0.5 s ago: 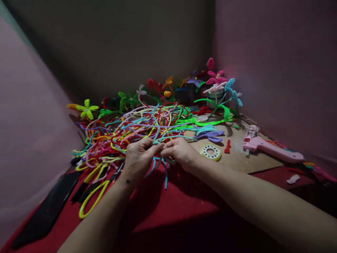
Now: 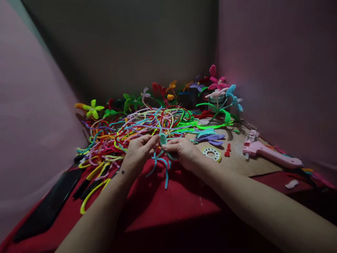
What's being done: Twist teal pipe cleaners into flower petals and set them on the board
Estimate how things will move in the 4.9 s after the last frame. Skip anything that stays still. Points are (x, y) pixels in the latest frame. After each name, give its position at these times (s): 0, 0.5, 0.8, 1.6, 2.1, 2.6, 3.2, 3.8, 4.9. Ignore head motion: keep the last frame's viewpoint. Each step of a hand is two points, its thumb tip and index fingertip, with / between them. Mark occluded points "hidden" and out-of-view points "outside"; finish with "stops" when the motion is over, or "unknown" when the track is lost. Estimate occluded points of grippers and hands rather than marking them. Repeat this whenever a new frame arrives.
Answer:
teal pipe cleaner petal: (163, 141) (167, 139) (173, 133) (173, 131) (165, 137) (169, 136) (169, 141) (166, 143) (168, 137)
left hand: (161, 140)/(161, 146) (160, 149)/(160, 154) (165, 143)/(164, 145) (174, 146)/(170, 148) (164, 141)/(161, 145) (163, 142)/(160, 140) (165, 146)/(162, 149) (163, 144)/(163, 148) (167, 144)/(170, 145)
right hand: (161, 147)/(167, 150) (163, 144)/(171, 148) (168, 135)/(170, 135) (168, 136)/(171, 140) (168, 143)/(166, 144) (167, 142)/(169, 142) (166, 144)/(168, 148) (166, 149)/(167, 152) (169, 137)/(164, 137)

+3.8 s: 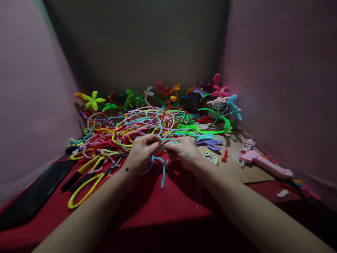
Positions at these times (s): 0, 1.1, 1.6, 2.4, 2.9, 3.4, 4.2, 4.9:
teal pipe cleaner petal: (167, 142) (171, 136) (168, 138) (169, 139) (171, 142) (170, 140) (169, 142) (172, 138)
left hand: (165, 143)/(164, 147) (170, 143)/(171, 145) (165, 142)/(166, 141) (156, 133)/(162, 140) (165, 148)/(165, 150) (162, 137)/(167, 147) (165, 145)/(168, 149) (162, 150)/(162, 154)
right hand: (167, 149)/(167, 151) (171, 136)/(166, 136) (169, 138)/(167, 140) (169, 142)/(169, 144) (170, 145)/(169, 149) (171, 143)/(173, 145) (173, 145)/(175, 147) (169, 144)/(172, 145)

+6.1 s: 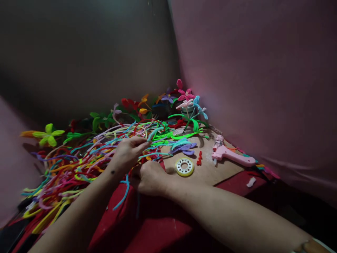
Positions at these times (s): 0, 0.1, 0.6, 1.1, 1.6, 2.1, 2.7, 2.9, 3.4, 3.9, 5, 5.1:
teal pipe cleaner petal: (153, 134) (166, 136) (179, 137) (178, 132) (178, 132) (179, 142) stops
teal pipe cleaner: hidden hidden hidden hidden hidden hidden (119, 170) (122, 167) (123, 167) (124, 169) (130, 147) (130, 150)
left hand: (151, 144)/(150, 147) (167, 140)/(165, 143) (173, 143)/(168, 145) (175, 142)/(167, 141) (175, 142)/(167, 141) (175, 139)/(170, 140) (129, 156)/(129, 160) (123, 168)/(122, 171) (116, 171)/(115, 174) (120, 179)/(118, 181) (136, 155)/(139, 153) (136, 155)/(140, 157)
right hand: (133, 179)/(133, 182) (133, 178)/(134, 178) (135, 174)/(137, 175) (135, 174)/(136, 176) (135, 176)/(136, 177) (134, 174)/(136, 175) (147, 156)/(144, 163) (143, 160)/(142, 167) (136, 171)/(136, 177) (131, 159)/(131, 161) (132, 169)/(135, 173) (135, 173)/(136, 174)

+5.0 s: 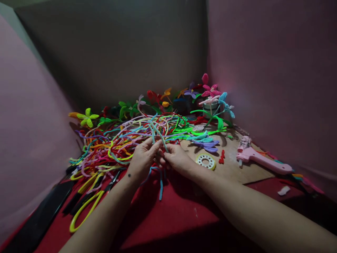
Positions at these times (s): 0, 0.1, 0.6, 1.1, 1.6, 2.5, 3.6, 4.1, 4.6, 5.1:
teal pipe cleaner: (158, 134) (158, 138) (149, 142) (145, 142) (148, 143) (150, 139) (145, 139) (148, 138) (150, 141) (151, 142)
left hand: (164, 142)/(165, 142) (164, 143)/(165, 145) (154, 140)/(156, 143) (144, 137)/(146, 138) (144, 137)/(147, 139) (161, 147)/(158, 154) (158, 144)/(156, 149) (157, 146)/(151, 151) (160, 147)/(151, 154) (159, 148)/(152, 154)
right hand: (158, 155)/(161, 159) (160, 159)/(162, 160) (156, 158)/(151, 159) (156, 159)/(157, 165) (160, 153)/(156, 155) (160, 156)/(163, 159) (161, 151)/(160, 155) (158, 154)/(162, 159) (159, 157)/(159, 160) (161, 156)/(160, 162)

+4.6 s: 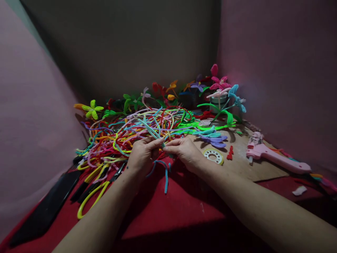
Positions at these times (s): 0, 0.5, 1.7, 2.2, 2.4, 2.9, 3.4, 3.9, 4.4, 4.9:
teal pipe cleaner: (155, 134) (156, 134) (159, 138) (155, 145) (157, 143) (156, 138) (160, 136) (164, 141) (163, 150) (164, 156)
left hand: (165, 140)/(156, 146) (165, 140)/(157, 146) (162, 149)/(167, 150) (161, 153)/(156, 156) (160, 147)/(156, 152) (161, 148)/(158, 152) (161, 142)/(159, 148) (163, 145)/(162, 147) (162, 148)/(158, 152) (162, 150)/(159, 153)
right hand: (164, 150)/(165, 153) (166, 149)/(165, 155) (169, 150)/(169, 154) (165, 153)/(165, 158) (166, 149)/(164, 156) (164, 149)/(164, 156) (164, 148)/(165, 152) (165, 145)/(166, 152) (166, 146)/(165, 146) (163, 155)/(161, 158)

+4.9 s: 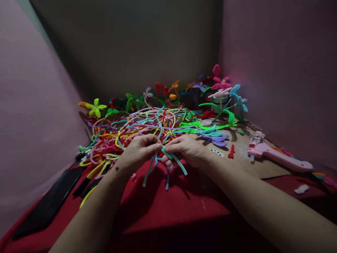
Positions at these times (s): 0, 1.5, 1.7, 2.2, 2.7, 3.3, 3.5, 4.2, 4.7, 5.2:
teal pipe cleaner: (166, 153) (164, 152) (166, 150) (168, 160) (170, 142) (169, 144) (171, 146) (175, 143) (175, 148) (174, 149)
left hand: (164, 146)/(161, 150) (162, 140)/(160, 147) (162, 140)/(161, 146) (168, 144)/(165, 150) (172, 144)/(171, 154) (173, 148)/(172, 154) (169, 143)/(172, 151) (168, 145)/(170, 146) (170, 149)/(172, 151) (168, 152)/(172, 155)
right hand: (165, 152)/(163, 154) (164, 153)/(164, 155) (164, 154)/(167, 157) (161, 154)/(171, 158) (167, 139)/(168, 144) (169, 137)/(173, 142) (171, 136)/(175, 139) (172, 136)/(176, 138) (171, 141)/(176, 145) (172, 145)/(173, 148)

